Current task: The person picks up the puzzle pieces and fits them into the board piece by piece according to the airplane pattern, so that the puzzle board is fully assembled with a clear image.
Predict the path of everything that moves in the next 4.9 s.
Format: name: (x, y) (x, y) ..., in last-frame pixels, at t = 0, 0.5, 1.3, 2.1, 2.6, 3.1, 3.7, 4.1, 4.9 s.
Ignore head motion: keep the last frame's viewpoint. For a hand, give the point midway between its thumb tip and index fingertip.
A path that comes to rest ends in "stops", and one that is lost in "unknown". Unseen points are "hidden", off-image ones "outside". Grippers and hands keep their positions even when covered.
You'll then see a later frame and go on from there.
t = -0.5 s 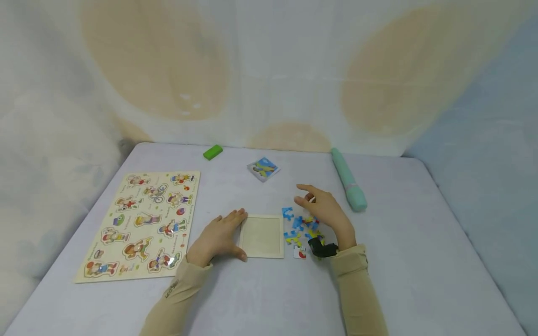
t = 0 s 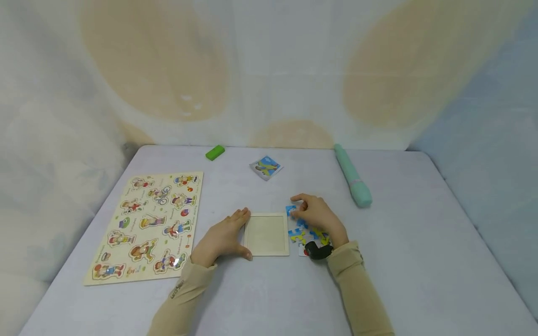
blue sky corner puzzle piece: (291, 211) (293, 210) (282, 213) (257, 224) stops
blue sky edge puzzle piece: (301, 223) (301, 223) (301, 223) (301, 223) (301, 223) (301, 223) (301, 223) (301, 223) (295, 203)
right hand: (292, 207) (294, 210) (285, 208) (260, 216) (259, 218) (268, 209) (299, 211) (304, 216) (296, 203)

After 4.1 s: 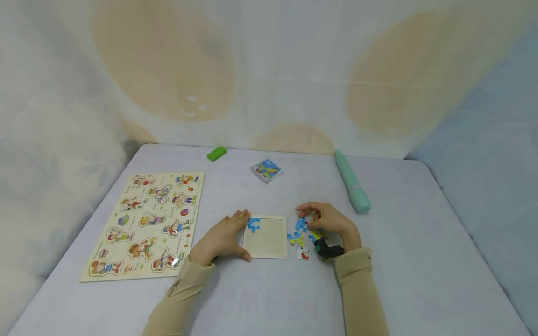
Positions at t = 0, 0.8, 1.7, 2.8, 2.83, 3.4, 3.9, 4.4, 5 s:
blue sky edge puzzle piece: (301, 225) (296, 206) (262, 223) (261, 223) (261, 223) (265, 224) stops
red airplane tail puzzle piece: (321, 216) (321, 216) (321, 216) (321, 216) (321, 216) (321, 216) (322, 216) (313, 211) (290, 220)
right hand: (303, 219) (296, 206) (268, 219) (268, 217) (268, 217) (312, 200) (326, 217) (316, 206) (294, 214)

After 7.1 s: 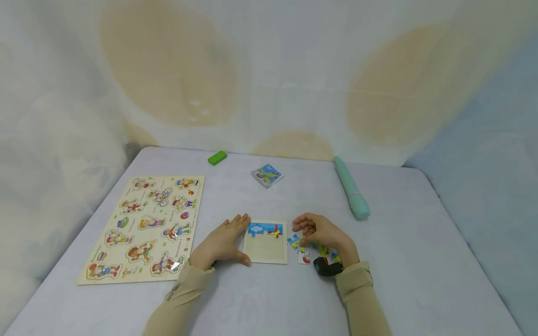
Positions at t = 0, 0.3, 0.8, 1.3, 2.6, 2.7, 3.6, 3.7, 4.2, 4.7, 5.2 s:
blue and yellow airplane nose puzzle piece: (295, 241) (296, 240) (297, 216) (279, 217) (254, 239) stops
blue puzzle piece with yellow stripe: (319, 229) (319, 229) (319, 229) (319, 229) (319, 229) (319, 229) (325, 228) (324, 228) (314, 225) (289, 231) (275, 238)
right hand: (298, 233) (297, 237) (300, 218) (284, 215) (262, 235) (262, 235) (329, 228) (329, 230) (320, 223) (294, 226) (280, 235)

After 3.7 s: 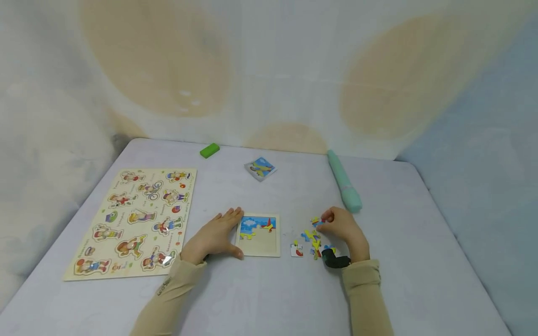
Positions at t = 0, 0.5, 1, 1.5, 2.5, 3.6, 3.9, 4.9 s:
blue puzzle piece with yellow stripe: (317, 222) (308, 220) (283, 225) (269, 233) stops
yellow airplane body puzzle piece: (310, 237) (310, 237) (310, 237) (310, 237) (310, 237) (310, 237) (310, 237) (292, 222)
right hand: (321, 224) (313, 217) (287, 221) (273, 229) (271, 229) (287, 215) (310, 227) (293, 221)

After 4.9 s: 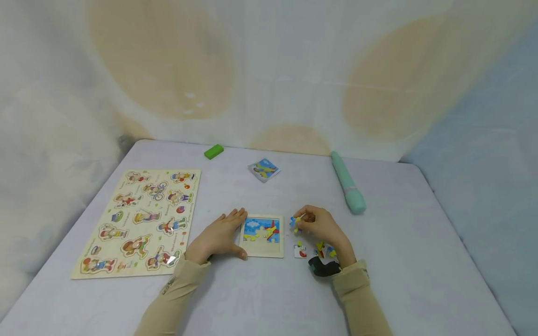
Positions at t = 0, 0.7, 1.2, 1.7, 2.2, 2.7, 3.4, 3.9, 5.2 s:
yellow airplane body puzzle piece: (296, 223) (263, 236) stops
white corner puzzle piece with red spot: (300, 251) (300, 251) (300, 251) (300, 251) (300, 251) (300, 251) (304, 250) (291, 222) (252, 245)
right hand: (297, 222) (265, 230) (264, 231) (264, 229) (283, 230) (301, 244) (305, 247) (292, 218) (252, 241)

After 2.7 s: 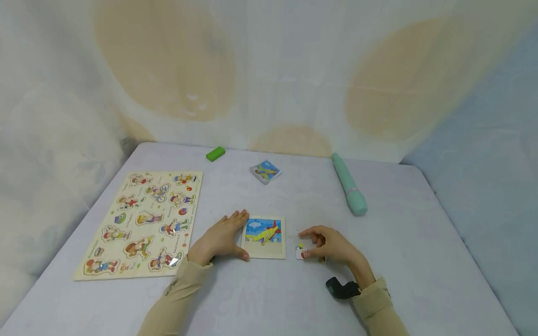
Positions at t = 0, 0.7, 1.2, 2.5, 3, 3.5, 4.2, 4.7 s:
white corner puzzle piece with red spot: (302, 253) (306, 251) (293, 223) (253, 247) stops
right hand: (303, 246) (307, 249) (293, 219) (254, 242) (252, 241) (251, 240) (295, 219) (327, 241)

